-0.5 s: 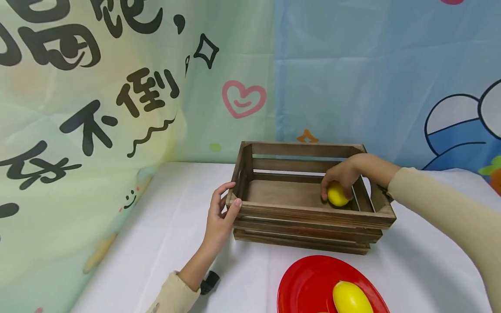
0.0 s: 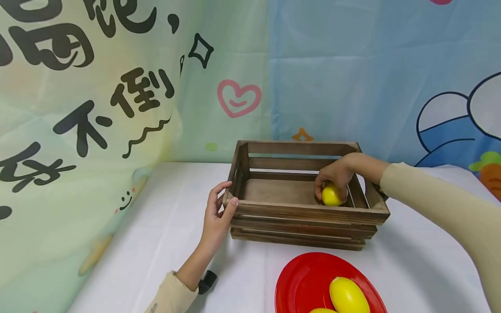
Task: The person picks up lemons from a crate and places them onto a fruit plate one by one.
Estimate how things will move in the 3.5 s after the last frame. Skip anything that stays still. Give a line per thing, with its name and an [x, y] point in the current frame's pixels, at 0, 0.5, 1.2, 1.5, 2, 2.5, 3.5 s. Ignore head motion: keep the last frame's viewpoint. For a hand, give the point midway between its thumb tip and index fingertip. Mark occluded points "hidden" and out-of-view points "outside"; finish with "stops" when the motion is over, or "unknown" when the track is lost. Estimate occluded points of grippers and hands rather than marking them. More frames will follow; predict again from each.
yellow lemon: [333, 195] [327, 192] [330, 195] [333, 193] [330, 184] [344, 186] [349, 287]
right hand: [340, 200] [331, 196] [334, 200] [335, 198] [334, 186] [348, 189] [355, 290]

